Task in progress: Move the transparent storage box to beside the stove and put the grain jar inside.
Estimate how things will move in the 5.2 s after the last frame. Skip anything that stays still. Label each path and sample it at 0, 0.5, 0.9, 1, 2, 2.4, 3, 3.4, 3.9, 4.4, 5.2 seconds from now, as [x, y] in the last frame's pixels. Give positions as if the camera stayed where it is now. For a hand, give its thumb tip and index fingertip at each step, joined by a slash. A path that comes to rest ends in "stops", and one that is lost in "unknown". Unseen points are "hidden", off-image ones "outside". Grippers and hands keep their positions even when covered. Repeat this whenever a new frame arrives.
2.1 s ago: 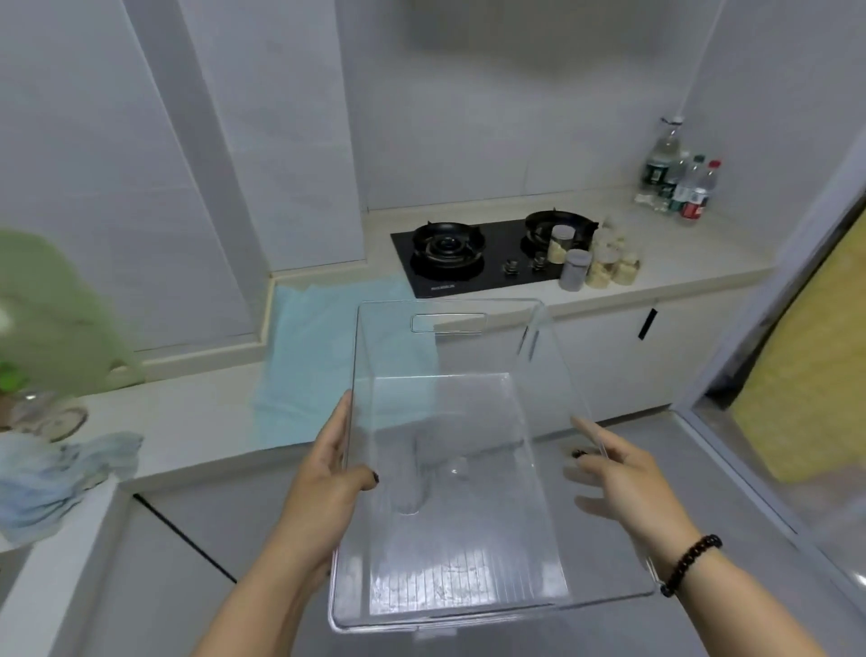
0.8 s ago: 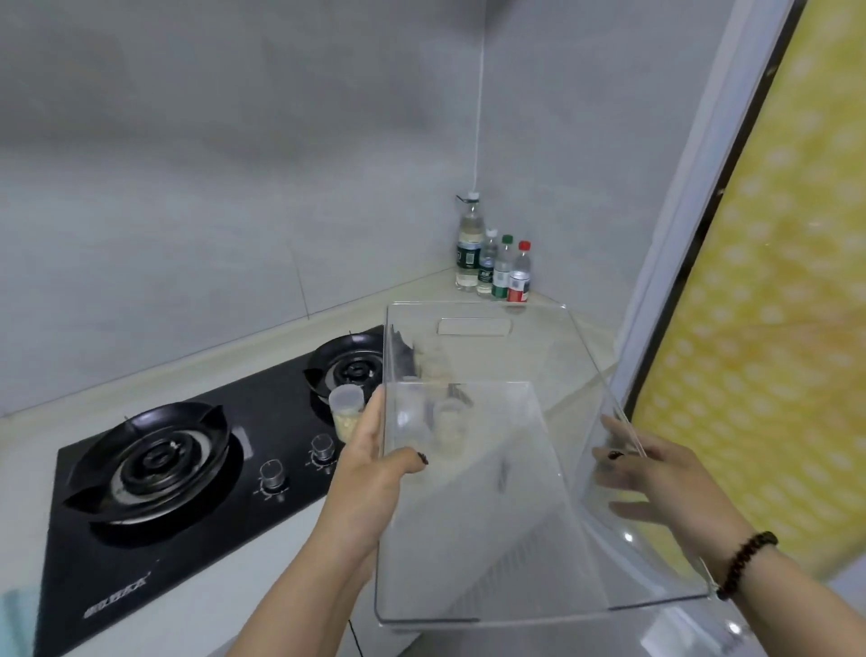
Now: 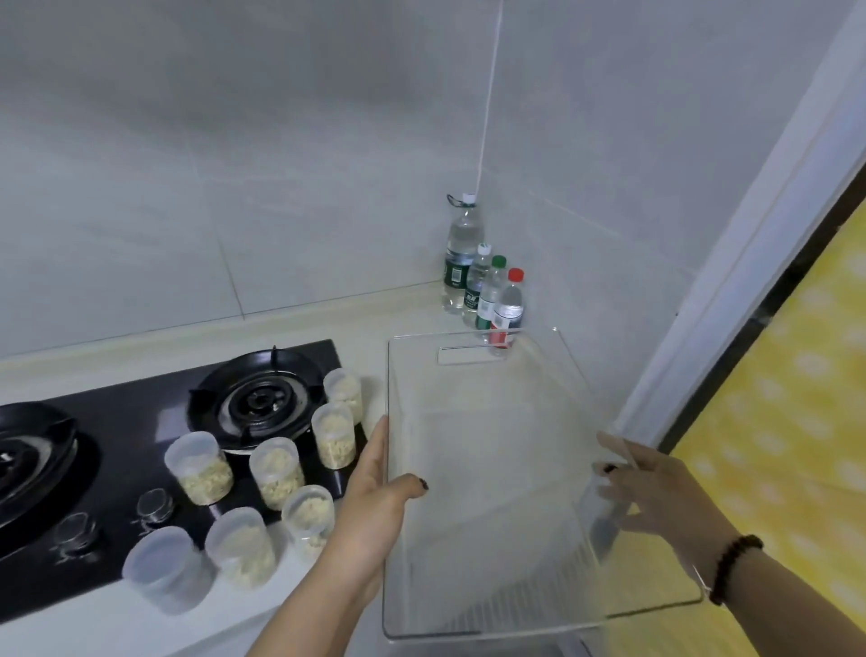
transparent storage box: [507, 488] [470, 393] [449, 349] [446, 345] [419, 315] [425, 313] [424, 307] stops
left hand: [417, 495]/[396, 414] [397, 407]/[391, 356] [387, 362]/[392, 315] [386, 356]/[388, 309] [370, 333]/[355, 300] [378, 332]/[363, 298] [382, 327]/[366, 295] [380, 315]/[369, 291] [356, 377]/[354, 352] [293, 425]/[287, 394] [225, 455]/[194, 425]
right hand: [602, 468]/[596, 434] [532, 374]/[527, 362] [507, 345]/[496, 339] [500, 341]/[488, 332] [465, 307]/[457, 297] [474, 306]/[461, 297] [471, 297]/[463, 283] [459, 286]/[451, 275] [421, 318]/[409, 311] [357, 356]/[340, 353] [289, 383]/[270, 378]

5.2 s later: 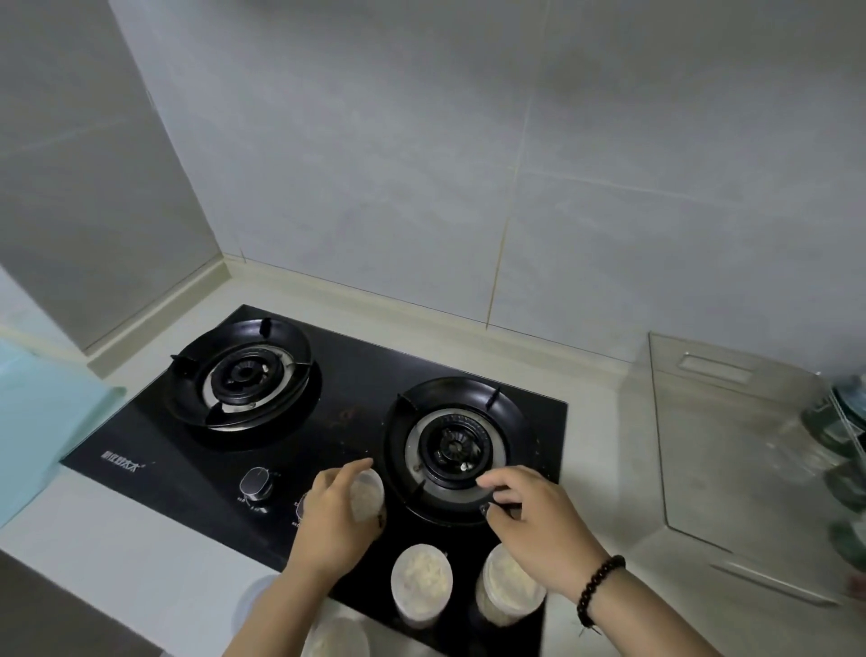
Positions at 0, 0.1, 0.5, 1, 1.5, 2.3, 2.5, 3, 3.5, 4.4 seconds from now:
small lidded grain jar: [363, 494] [363, 495] [442, 466] [690, 496] [779, 476] [732, 425] [730, 422] [725, 420] [738, 424] [750, 417]
left hand: [381, 522]/[374, 460] [385, 520]/[374, 459] [481, 483]/[436, 401] [802, 563]/[739, 442] [785, 476]/[745, 409] [689, 502]/[697, 440] [684, 516]/[689, 460] [676, 513]/[678, 464] [716, 482]/[736, 449] [564, 580]/[585, 533]
right hand: [486, 502]/[468, 477] [493, 507]/[475, 485] [567, 517]/[553, 470] [757, 579]/[758, 459] [816, 501]/[845, 428] [743, 429]/[777, 410] [743, 429]/[777, 409] [753, 437]/[757, 388] [749, 438]/[764, 408] [633, 541]/[620, 520]

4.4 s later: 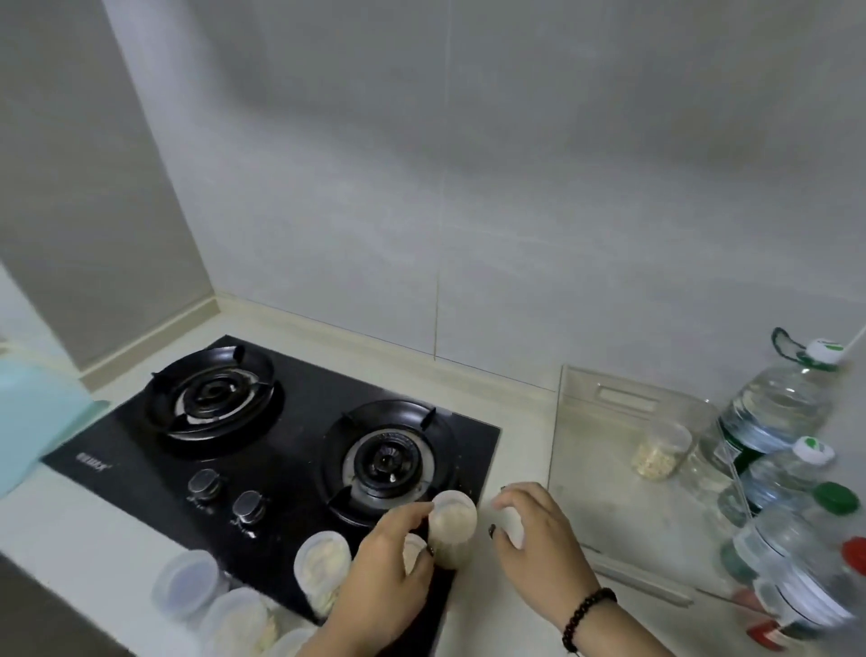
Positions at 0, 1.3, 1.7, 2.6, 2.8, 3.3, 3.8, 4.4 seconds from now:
small lidded grain jar: [452, 526] [502, 481] [617, 451] [636, 442] [633, 436] [625, 431] stops
small lidded grain jar: [413, 555] [423, 555] [498, 456] [596, 423] [603, 417] [597, 411] [590, 415] [598, 418]
left hand: [428, 553]/[445, 510] [438, 580]/[439, 499] [512, 480]/[501, 411] [605, 447]/[609, 400] [608, 437]/[606, 393] [597, 424]/[599, 388] [573, 423]/[587, 394] [586, 423]/[597, 393]
right hand: [494, 525]/[485, 506] [508, 491]/[506, 425] [617, 471]/[626, 407] [623, 444]/[641, 411] [620, 441]/[641, 409] [616, 439]/[630, 413] [612, 442]/[628, 418] [612, 449]/[631, 416]

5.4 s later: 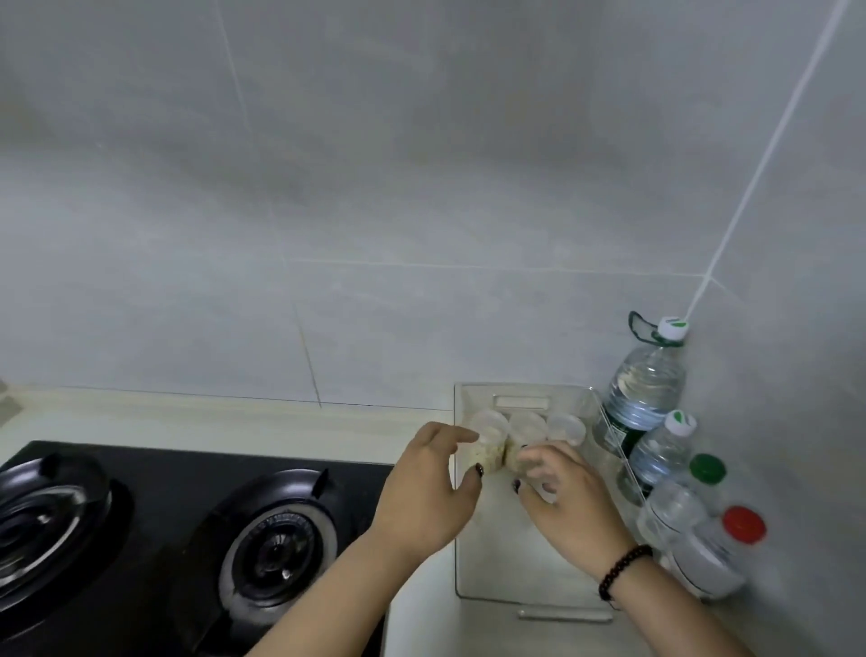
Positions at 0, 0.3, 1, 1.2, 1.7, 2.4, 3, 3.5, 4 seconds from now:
small lidded grain jar: outside outside outside outside outside outside [483, 509] [566, 462] [563, 460]
small lidded grain jar: hidden hidden outside outside outside outside [400, 576] [487, 463] [521, 470]
left hand: [475, 462]/[480, 430] [369, 535]/[368, 485] outside outside outside outside [425, 586]/[403, 490] [512, 493]/[485, 430] [528, 493]/[519, 450]
right hand: [516, 486]/[509, 466] [408, 532]/[392, 517] outside outside outside outside/[279, 632] [487, 536]/[490, 454] [561, 484]/[568, 428] [561, 483]/[561, 432]

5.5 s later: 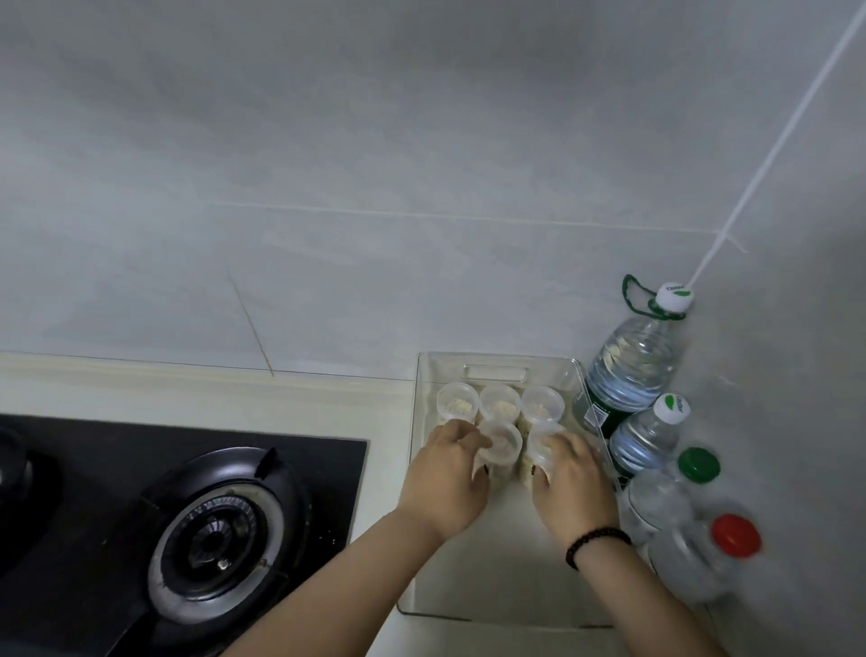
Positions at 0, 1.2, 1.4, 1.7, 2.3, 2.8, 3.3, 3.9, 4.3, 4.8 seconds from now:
small lidded grain jar: outside outside outside outside outside outside [402, 520] [451, 429] [439, 448] [447, 449]
empty translucent jar: outside outside outside outside outside outside [242, 598] [307, 476] [315, 472] [324, 470]
left hand: [484, 461]/[491, 431] outside outside outside outside outside/[2, 639] [287, 573]/[249, 480] [338, 489]/[313, 423] [343, 495]/[323, 430] [356, 493]/[335, 419]
right hand: [539, 470]/[542, 441] outside outside outside outside outside [386, 553]/[409, 459] [428, 451]/[450, 400] [425, 462]/[435, 432] [456, 456]/[459, 422]

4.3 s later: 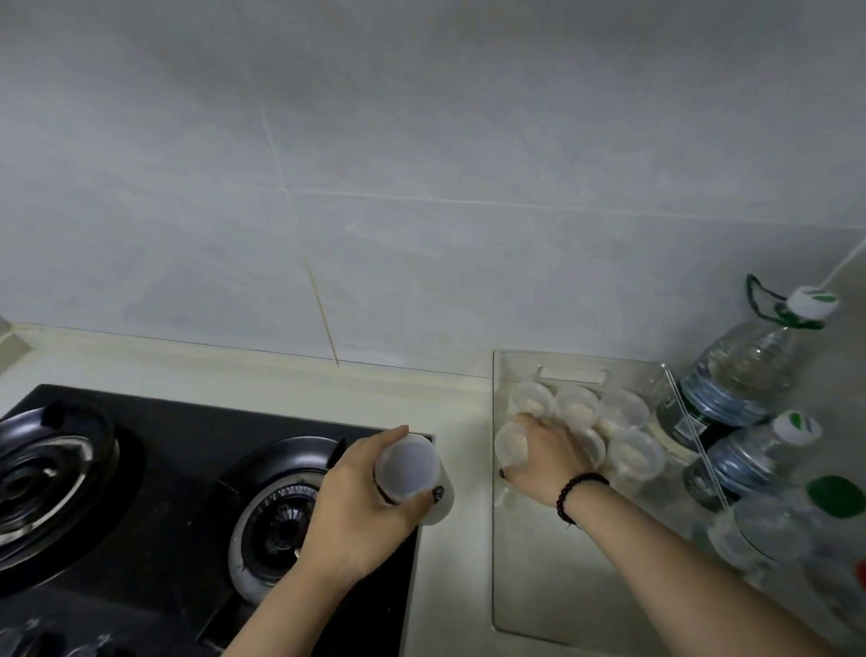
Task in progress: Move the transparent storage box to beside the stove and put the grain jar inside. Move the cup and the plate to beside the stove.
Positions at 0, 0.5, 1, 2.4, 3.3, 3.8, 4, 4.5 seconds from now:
empty translucent jar: [413, 475] [435, 479] [591, 505] [680, 522] [739, 634] hidden hidden hidden
left hand: [436, 499]/[411, 430] [458, 501]/[432, 421] [599, 521]/[577, 438] [684, 552]/[662, 485] outside/[468, 619] outside unknown
right hand: [503, 465]/[512, 434] [539, 462]/[540, 425] [637, 517]/[632, 501] [726, 545]/[746, 487] [576, 629]/[562, 595] outside outside unknown

